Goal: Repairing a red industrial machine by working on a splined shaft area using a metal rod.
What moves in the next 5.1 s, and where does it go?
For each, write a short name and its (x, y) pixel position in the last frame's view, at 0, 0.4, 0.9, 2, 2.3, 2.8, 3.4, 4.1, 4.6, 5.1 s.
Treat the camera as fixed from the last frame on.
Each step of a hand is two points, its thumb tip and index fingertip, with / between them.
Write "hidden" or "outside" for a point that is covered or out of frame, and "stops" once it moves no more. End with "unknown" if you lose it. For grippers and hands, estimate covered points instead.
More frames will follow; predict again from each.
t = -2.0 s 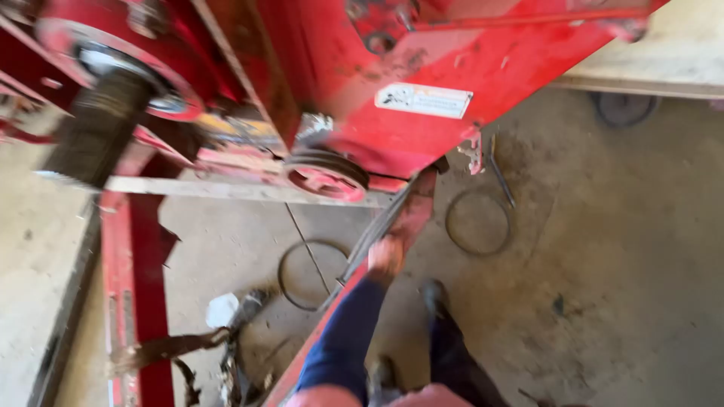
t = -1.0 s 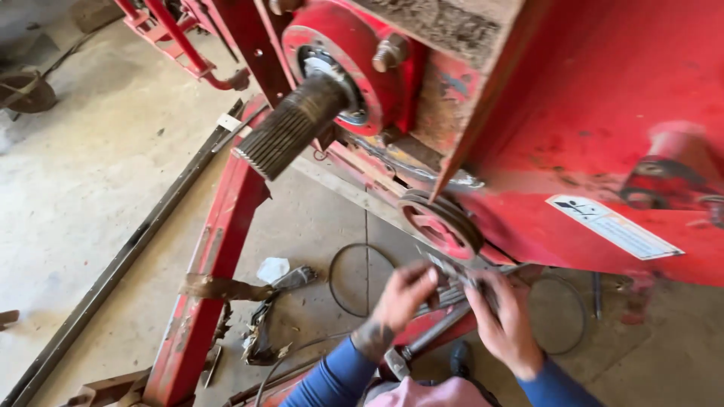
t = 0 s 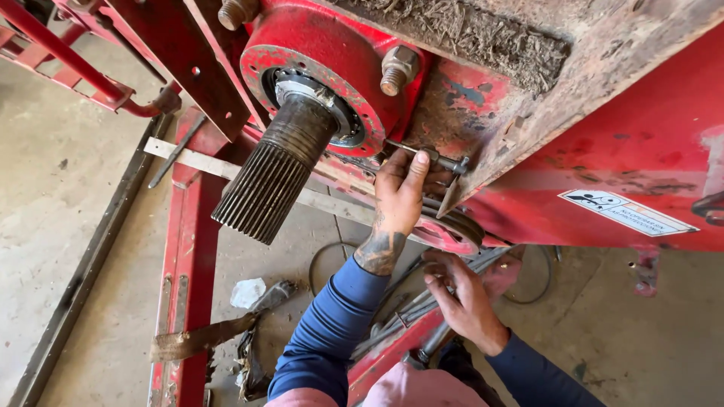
T-handle tap wrench: (439, 158) (436, 159) (437, 157) (431, 156) (436, 156) (441, 153) (454, 147) (439, 157) (452, 153) (449, 156)
left hand: (422, 154)/(431, 160) (426, 151)/(431, 163) (424, 147)/(428, 154) (411, 131)/(419, 157) (418, 129)/(422, 163) (424, 160)/(416, 166) (448, 166)/(469, 137) (448, 159)/(451, 146) (445, 155)/(443, 144) (447, 148)/(452, 135)
right hand: (429, 278)/(426, 259) (424, 282)/(421, 263) (431, 299)/(429, 281) (456, 271)/(463, 240) (423, 214)/(414, 191) (454, 155)/(435, 128) (446, 161)/(424, 141) (446, 302)/(430, 279) (472, 314)/(458, 288) (478, 288)/(476, 249)

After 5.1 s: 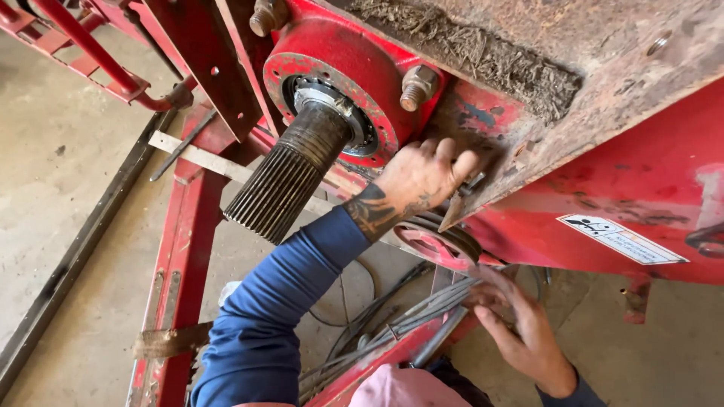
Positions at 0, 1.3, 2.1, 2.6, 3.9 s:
T-handle tap wrench: (458, 181) (445, 176) (436, 175) (440, 183) outside
left hand: (456, 173)/(462, 161) (472, 187)/(462, 173) (456, 192)/(465, 165) (457, 185)/(465, 172) outside
right hand: (478, 313)/(478, 273) (413, 263)/(449, 216) (415, 274)/(449, 200) (426, 309)/(447, 239) outside/(454, 375)

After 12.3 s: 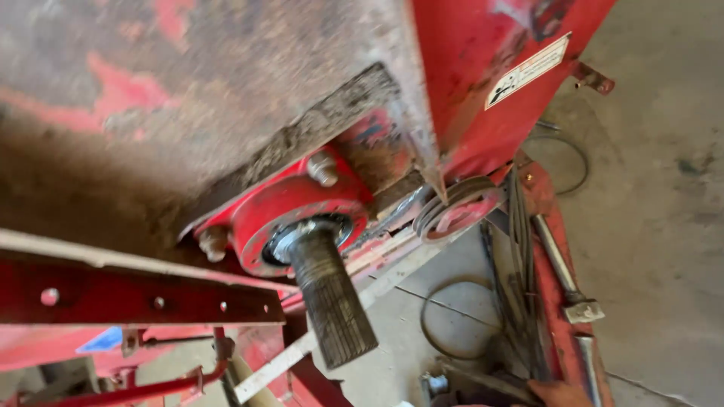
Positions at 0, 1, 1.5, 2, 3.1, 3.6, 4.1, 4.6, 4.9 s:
T-handle tap wrench: hidden (443, 174) (438, 167) (445, 165) (443, 159) (420, 182) (420, 182) (421, 188) (426, 184)
long thin metal rod: hidden (514, 251) (531, 253) (516, 243) (509, 240) (486, 238) stops
left hand: outside/(382, 406) (432, 185)/(421, 171) (442, 182)/(427, 171) (444, 182)/(427, 170) (456, 170)/(439, 160) (479, 372)/(469, 367) (461, 277)/(461, 276) (438, 188)/(446, 188) (443, 182)/(447, 188)
right hand: outside/(529, 383) (529, 283)/(520, 246) (519, 246)/(511, 209) (499, 235)/(479, 215) (507, 241)/(488, 209) (493, 249)/(477, 218) (497, 251)/(483, 222) (493, 253)/(472, 265) (495, 253)/(477, 268)

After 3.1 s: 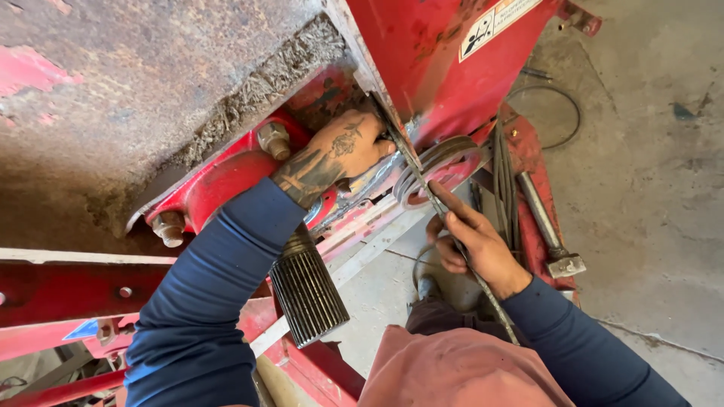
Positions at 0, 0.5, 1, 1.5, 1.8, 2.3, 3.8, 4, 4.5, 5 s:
T-handle tap wrench: (382, 136) (351, 164) (351, 164) (357, 170) (357, 167) (359, 170) (358, 168) stops
long thin metal rod: (449, 220) (428, 219) (432, 219) (431, 224) (433, 222) (431, 222) (433, 217) stops
left hand: (394, 148)/(380, 137) (409, 358)/(404, 352) (413, 257)/(416, 255) (384, 167)/(396, 165) (384, 161)/(393, 165) (381, 158)/(402, 183) (405, 186)/(388, 153) (407, 179)/(385, 149) (379, 121)/(364, 138) (380, 166)/(373, 127)
right hand: (445, 222)/(430, 188) (432, 231)/(421, 198) (438, 232)/(429, 201) (435, 234)/(417, 246) (438, 234)/(422, 249) (439, 236)/(424, 251) (440, 230)/(425, 246) stops

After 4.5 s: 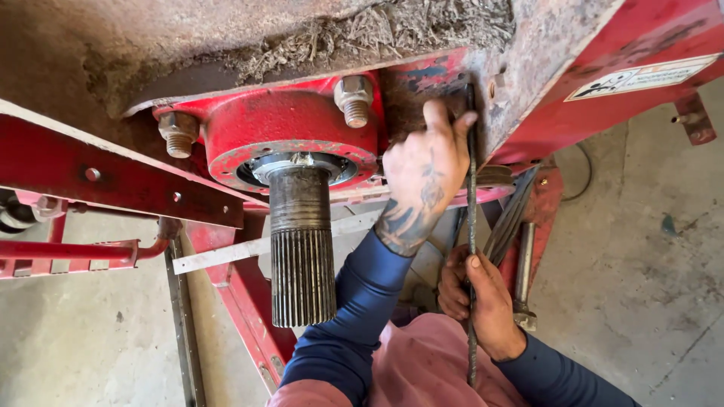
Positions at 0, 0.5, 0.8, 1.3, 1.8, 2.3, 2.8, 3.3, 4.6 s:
T-handle tap wrench: (428, 156) (428, 157) (425, 159) (421, 155) (432, 150) (426, 157) (423, 157) (427, 159) (429, 138)
left hand: (468, 112)/(439, 123) (444, 166)/(465, 120) (442, 151)/(458, 109) (442, 167)/(442, 154) (455, 187)/(449, 168) (457, 157)/(455, 147) (458, 147)/(448, 179) (445, 191)/(446, 166) (442, 162)/(454, 127)

